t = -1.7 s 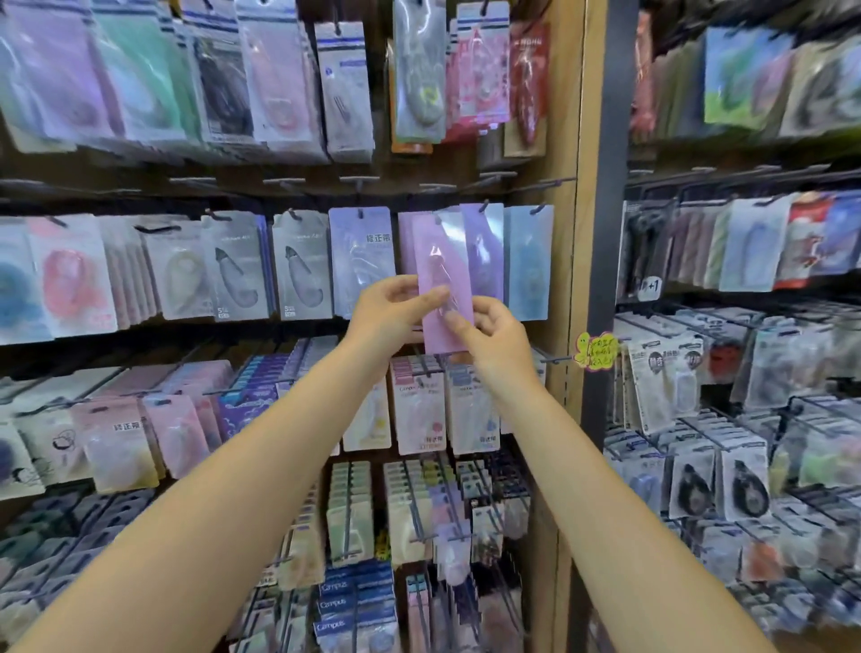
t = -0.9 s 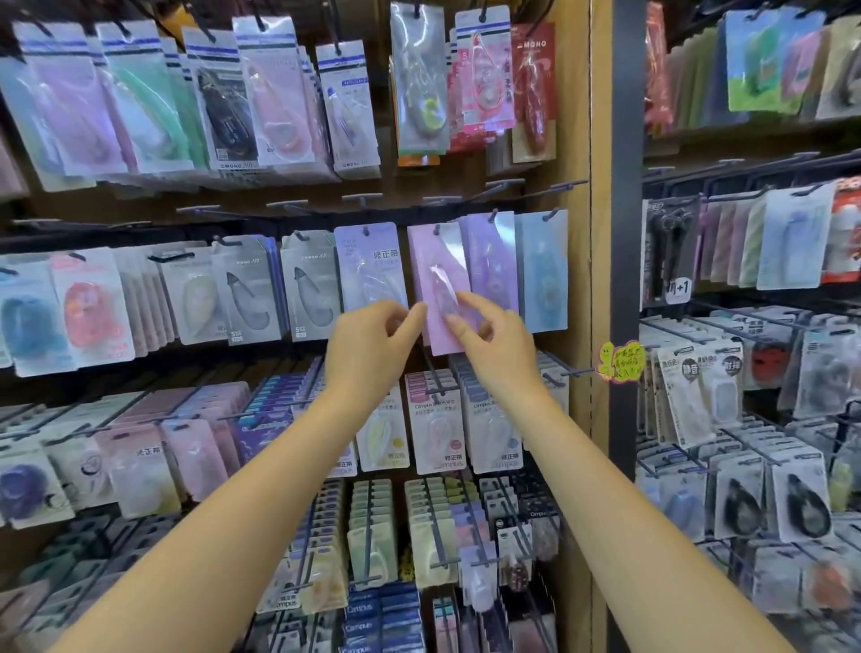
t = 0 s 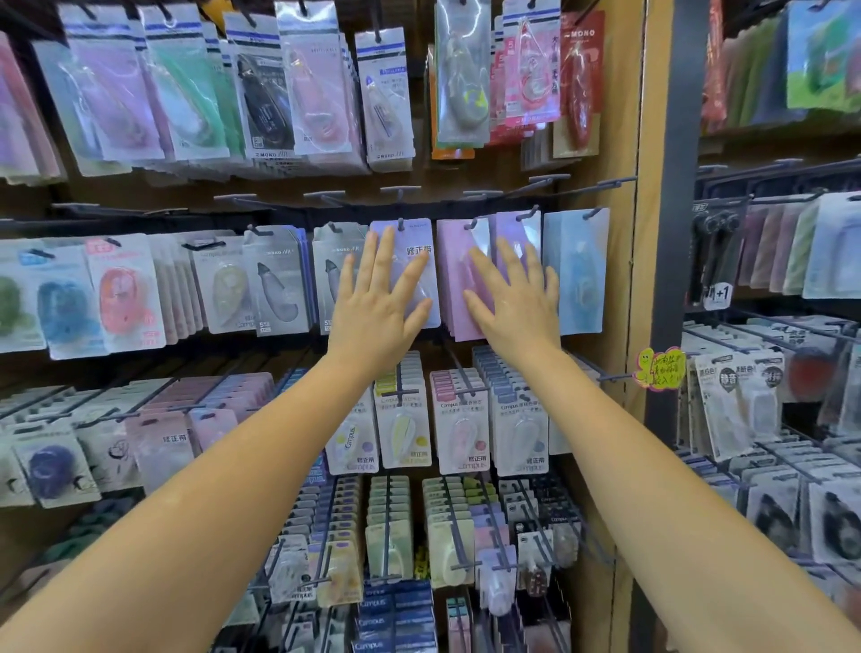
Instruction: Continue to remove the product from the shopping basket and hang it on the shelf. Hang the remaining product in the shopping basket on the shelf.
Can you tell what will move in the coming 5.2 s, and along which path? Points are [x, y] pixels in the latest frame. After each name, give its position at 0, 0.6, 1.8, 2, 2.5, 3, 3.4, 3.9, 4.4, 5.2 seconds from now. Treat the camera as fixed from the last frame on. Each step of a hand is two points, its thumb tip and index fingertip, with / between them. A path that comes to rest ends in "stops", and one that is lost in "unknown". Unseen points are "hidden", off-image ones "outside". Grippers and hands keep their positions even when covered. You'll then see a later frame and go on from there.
left hand: [425, 295]/[419, 247] [457, 609]/[443, 575] outside outside outside outside outside outside outside outside
right hand: [469, 287]/[477, 246] [514, 574]/[511, 556] outside outside outside outside outside outside outside outside

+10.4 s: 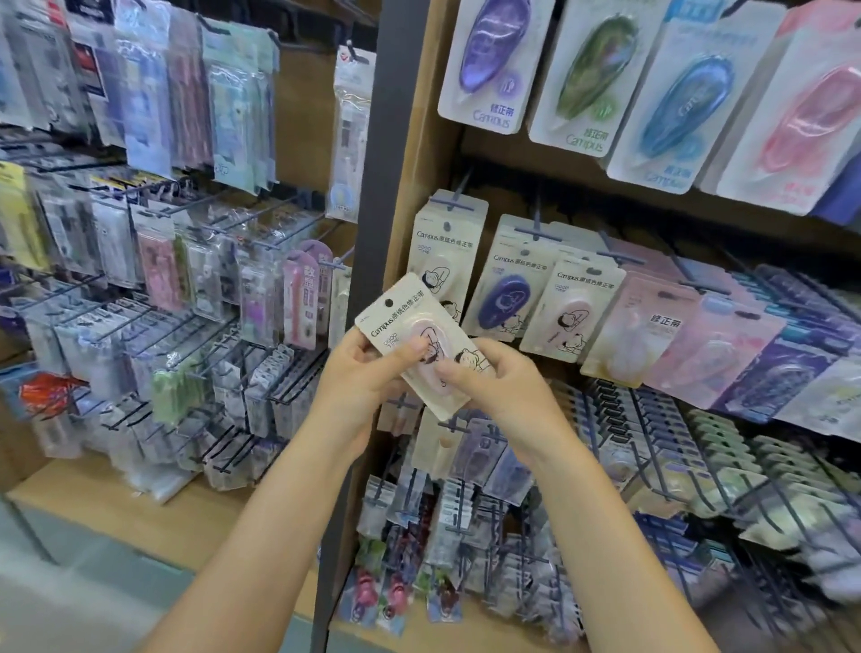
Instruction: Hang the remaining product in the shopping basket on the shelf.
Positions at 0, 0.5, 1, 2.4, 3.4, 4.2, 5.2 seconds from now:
pink Campus correction tape pack: [425, 346] [516, 329] [451, 288] [587, 330] [574, 311] [568, 303] hidden
left hand: [422, 344]/[415, 318] [508, 341]/[507, 322] [437, 291]/[426, 268] [584, 330]/[572, 306] [559, 324]/[537, 296] [532, 301]/[539, 249] outside
right hand: [437, 362]/[440, 351] [528, 335]/[525, 330] [468, 287]/[463, 283] [609, 331]/[594, 331] [586, 325]/[599, 295] [556, 308]/[580, 261] outside

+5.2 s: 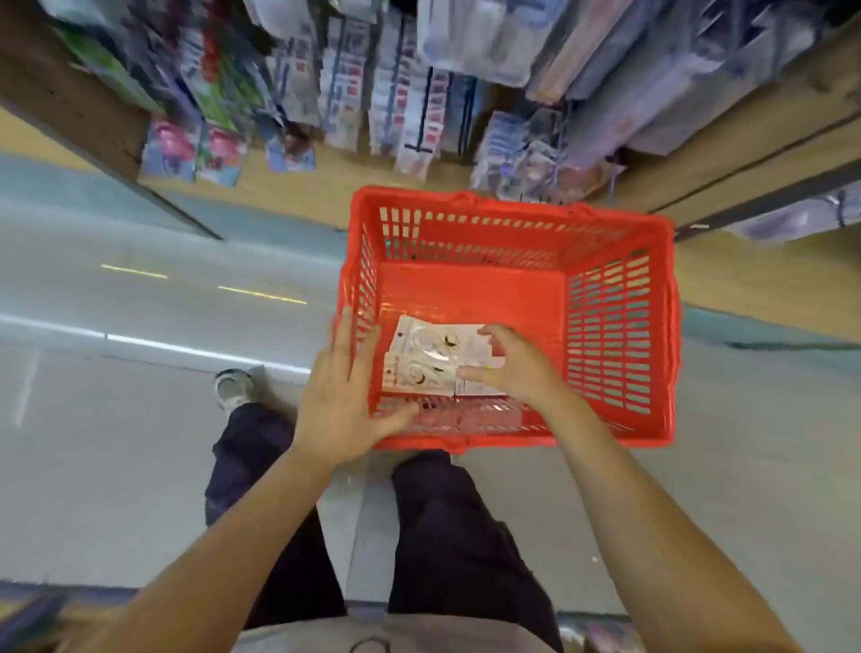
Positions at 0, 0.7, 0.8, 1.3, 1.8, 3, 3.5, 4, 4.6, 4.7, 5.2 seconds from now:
blue Campus correction tape pack: [480, 377] [497, 364] [477, 349] [419, 335] [448, 307] [545, 283] outside hidden hidden hidden hidden
white Campus correction tape pack: [418, 376] [418, 376] [418, 376] [418, 376] [418, 376] [475, 318] hidden hidden hidden hidden hidden
pink Campus correction tape pack: hidden hidden hidden [481, 365] [481, 365] [528, 396] outside hidden hidden hidden hidden
white Campus correction tape pack: [433, 342] [433, 342] [433, 342] [441, 363] [424, 306] hidden hidden hidden hidden hidden hidden
left hand: [415, 401]/[372, 322] [427, 379]/[363, 325] [426, 378]/[364, 325] [420, 385]/[366, 332] [419, 391]/[368, 336] [479, 357]/[382, 263] [780, 179]/[749, 88] unknown
right hand: [458, 377]/[478, 338] [495, 366]/[500, 362] [479, 356]/[480, 350] [418, 354]/[426, 328] [442, 321]/[450, 295] [526, 307]/[507, 268] outside unknown

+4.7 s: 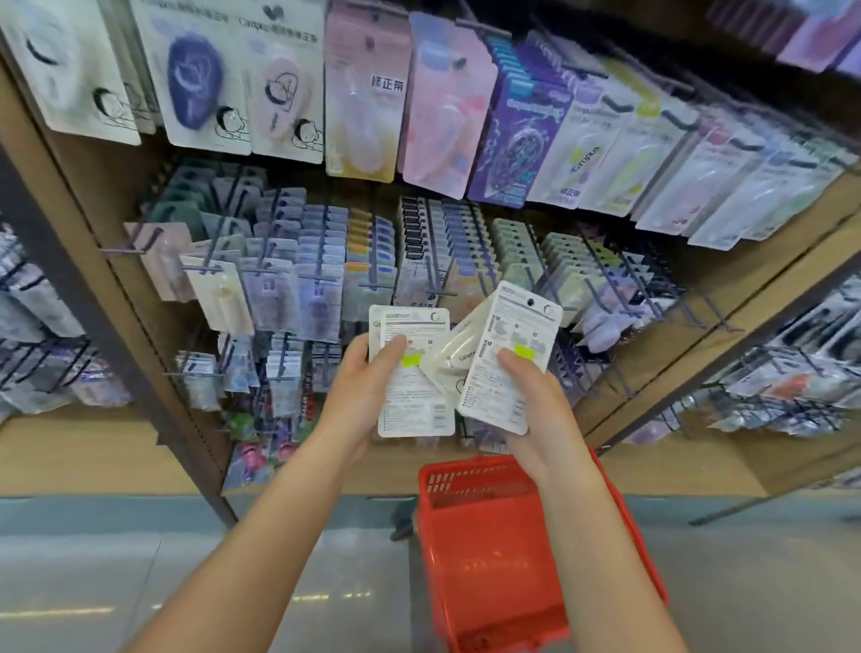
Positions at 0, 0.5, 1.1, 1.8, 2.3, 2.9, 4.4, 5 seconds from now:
blue Campus correction tape pack: [511, 357] [510, 358] [535, 336] [521, 299] [376, 188] [166, 59] [140, 15] [140, 15]
white Campus correction tape pack: [457, 355] [460, 370] [481, 331] [449, 298] [258, 219] [110, 177] [226, 193] [141, 85]
pink Campus correction tape pack: [414, 374] [426, 355] [439, 312] [411, 280] [165, 196] outside [126, 175] [1, 180]
white Campus correction tape pack: [374, 330] hidden hidden hidden hidden hidden hidden outside
left hand: [400, 338]/[399, 333] [490, 369]/[466, 338] [504, 327]/[471, 290] [473, 301]/[453, 266] [277, 214]/[249, 181] [134, 177]/[102, 130] [193, 182]/[201, 159] [31, 176]/[10, 139]
right hand: [496, 355]/[483, 340] [504, 359]/[500, 353] [545, 304]/[516, 299] [520, 294]/[535, 266] [385, 199]/[383, 189] [178, 56]/[192, 52] [241, 201]/[243, 204] [161, 102]/[163, 80]

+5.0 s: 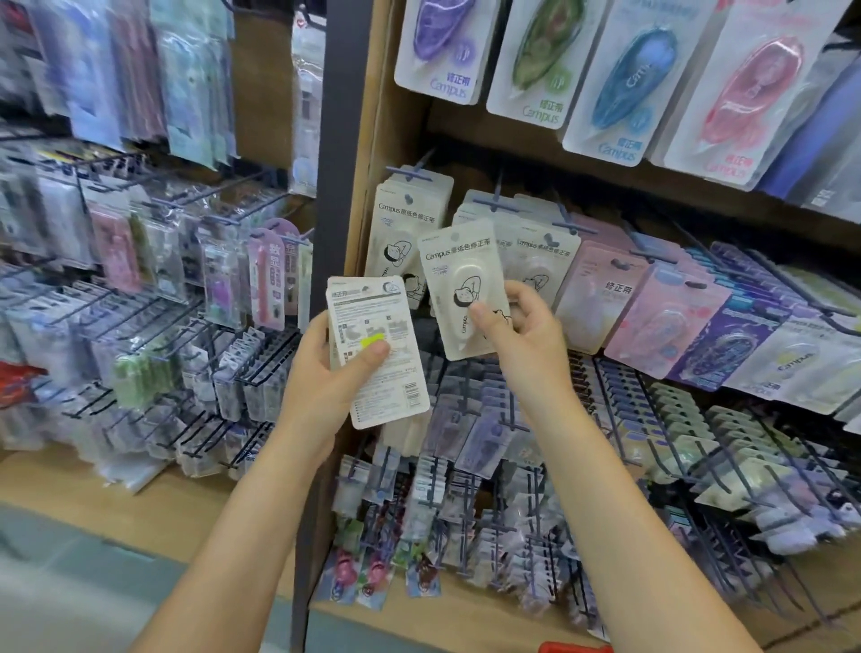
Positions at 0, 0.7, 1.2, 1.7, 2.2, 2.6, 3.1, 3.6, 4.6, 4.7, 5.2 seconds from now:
white Campus correction tape pack: [465, 289] [411, 246] [406, 249] [397, 249] [397, 249] [397, 249] [397, 249] [397, 249] hidden hidden hidden
pink Campus correction tape pack: [379, 350] [333, 333] [325, 329] [470, 341] [531, 396] [588, 358] [551, 296] [535, 269] stops
white Campus correction tape pack: [332, 316] [304, 310] [302, 317] [404, 352] [473, 369] [473, 361] [453, 346] [446, 325] [402, 252] [401, 254] [403, 232]
left hand: [386, 344]/[364, 311] [356, 336]/[335, 299] [351, 330]/[333, 296] [420, 353]/[402, 320] [506, 372]/[488, 340] [492, 363]/[477, 328] [471, 348]/[457, 311] [432, 301]/[450, 297] [376, 249]/[368, 229] [381, 251]/[368, 235] [423, 267]/[420, 215]
right hand: [475, 301]/[481, 287] [416, 245]/[427, 242] [396, 266]/[407, 287] [467, 354]/[476, 343] [520, 382]/[524, 353] [569, 355]/[566, 346] [546, 290]/[545, 289] [473, 323]/[465, 333] [411, 234]/[405, 257] [412, 239]/[412, 277] [478, 272]/[488, 231]

